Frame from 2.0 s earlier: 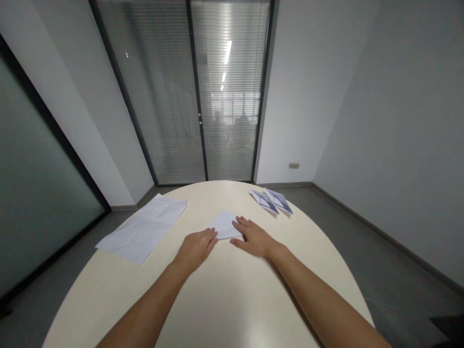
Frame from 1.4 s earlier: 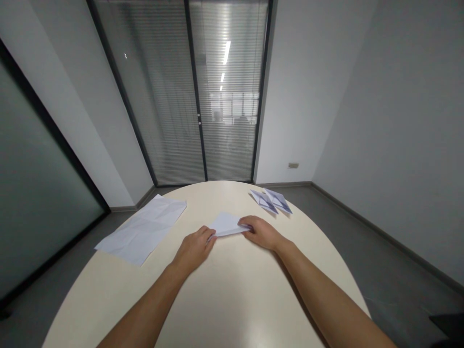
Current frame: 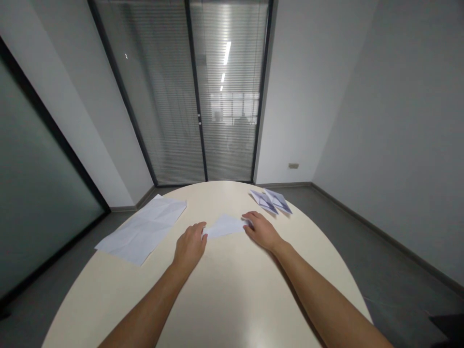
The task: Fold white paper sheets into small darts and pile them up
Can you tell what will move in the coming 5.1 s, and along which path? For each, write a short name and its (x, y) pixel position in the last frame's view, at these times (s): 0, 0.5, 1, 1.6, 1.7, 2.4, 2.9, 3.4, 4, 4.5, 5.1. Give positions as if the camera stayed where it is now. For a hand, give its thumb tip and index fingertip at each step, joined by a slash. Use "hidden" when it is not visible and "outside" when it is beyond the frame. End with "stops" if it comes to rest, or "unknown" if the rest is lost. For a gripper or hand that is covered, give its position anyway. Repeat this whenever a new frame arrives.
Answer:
left hand: (203, 234)/(206, 225) (210, 232)/(220, 226) (222, 243)/(227, 230) (220, 239)/(220, 231) (221, 240)/(219, 230) (219, 237)/(218, 229) (223, 245)/(218, 232) (220, 242)/(221, 235) (220, 242)/(225, 237) (217, 235)/(224, 233) (211, 228)/(213, 228)
right hand: (247, 226)/(242, 217) (222, 249)/(217, 230) (231, 238)/(230, 223) (233, 238)/(228, 235) (233, 242)/(226, 236) (234, 245)/(224, 243) (236, 235)/(228, 232) (234, 235)/(228, 230) (232, 234)/(230, 235) (237, 231)/(232, 230) (236, 226)/(234, 224)

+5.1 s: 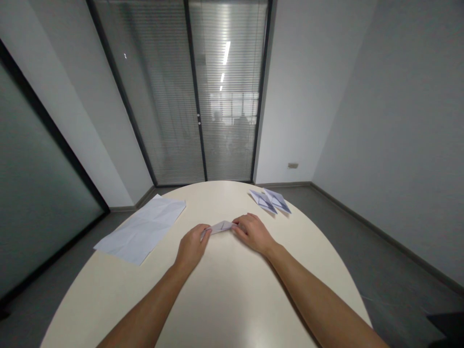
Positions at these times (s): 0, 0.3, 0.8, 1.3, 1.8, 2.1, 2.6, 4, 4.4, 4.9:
right hand: (234, 227)/(232, 225) (238, 225)/(234, 221) (243, 225)/(239, 217) (244, 225)/(241, 218) (244, 225)/(239, 221) (244, 227)/(240, 226) (230, 236)/(233, 224) (228, 240)/(233, 221) (235, 229)/(236, 226) (238, 227)/(235, 222)

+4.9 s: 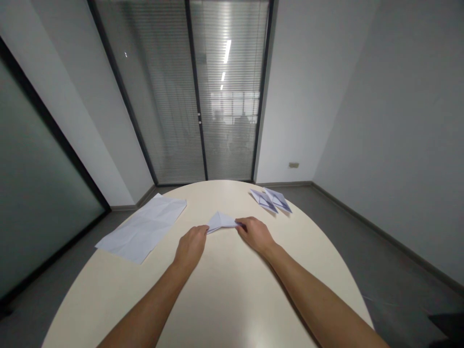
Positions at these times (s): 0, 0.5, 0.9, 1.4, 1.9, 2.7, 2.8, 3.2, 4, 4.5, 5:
folded white paper sheet: (221, 221) (221, 222) (221, 221) (224, 224) (226, 228) (225, 226) (226, 226) (226, 231) (227, 237) (223, 233) (223, 231)
left hand: (205, 233)/(208, 229) (204, 232)/(207, 230) (206, 232)/(209, 230) (206, 231)/(210, 230) (213, 234)/(215, 219) (216, 235)/(218, 221) (216, 235)/(219, 223) (220, 238)/(222, 234) (222, 244)/(224, 234) (219, 239)/(221, 232) (216, 240)/(225, 235)
right hand: (238, 227)/(235, 222) (240, 226)/(235, 227) (241, 222)/(236, 221) (245, 222)/(236, 219) (243, 220)/(230, 214) (228, 236)/(218, 229) (227, 243)/(218, 232) (229, 245)/(223, 225) (228, 242)/(227, 227) (228, 240)/(224, 235) (229, 242)/(223, 236)

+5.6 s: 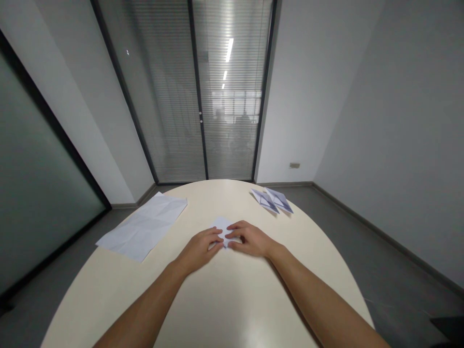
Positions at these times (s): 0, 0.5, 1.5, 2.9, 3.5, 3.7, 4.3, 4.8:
folded white paper sheet: (223, 232) (224, 234) (224, 236) (224, 240) (224, 244) (226, 244) stops
left hand: (222, 244)/(226, 242) (217, 240)/(222, 240) (215, 235)/(218, 237) (211, 233)/(213, 232) (211, 237)/(219, 228) (212, 239)/(221, 235) (214, 245)/(222, 238) (215, 245)/(223, 237)
right hand: (230, 246)/(226, 237) (231, 238)/(227, 238) (232, 235)/(230, 236) (234, 232)/(227, 226) (233, 235)/(226, 232) (234, 232)/(230, 228) (239, 228)/(237, 230) (238, 228)/(236, 230)

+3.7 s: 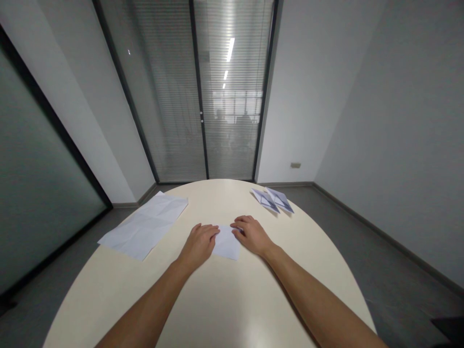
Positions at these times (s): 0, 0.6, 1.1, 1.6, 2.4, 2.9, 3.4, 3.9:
folded white paper sheet: (226, 242) (229, 243) (230, 243) (228, 255) (222, 231) (225, 223) (226, 227) (226, 229)
left hand: (213, 236)/(222, 233) (215, 242)/(222, 236) (216, 243)/(223, 234) (221, 239)/(223, 233) (209, 223)/(210, 223) (211, 227)/(214, 223) (211, 236)/(219, 233) (214, 238)/(221, 234)
right hand: (235, 230)/(231, 227) (239, 226)/(238, 229) (238, 226)/(237, 228) (230, 232)/(227, 226) (230, 235)/(230, 219) (238, 224)/(233, 223) (241, 236)/(231, 233) (237, 240)/(229, 238)

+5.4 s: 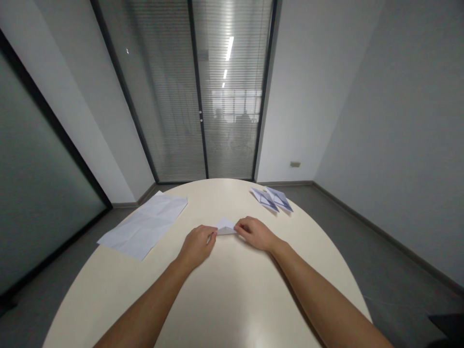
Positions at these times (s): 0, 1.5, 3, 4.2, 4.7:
left hand: (215, 234)/(220, 232) (217, 239)/(225, 232) (221, 244)/(224, 232) (219, 234)/(224, 230) (216, 227)/(218, 219)
right hand: (236, 228)/(235, 231) (235, 239)/(230, 236) (233, 235)/(229, 233) (231, 233)/(227, 232) (231, 229)/(225, 224)

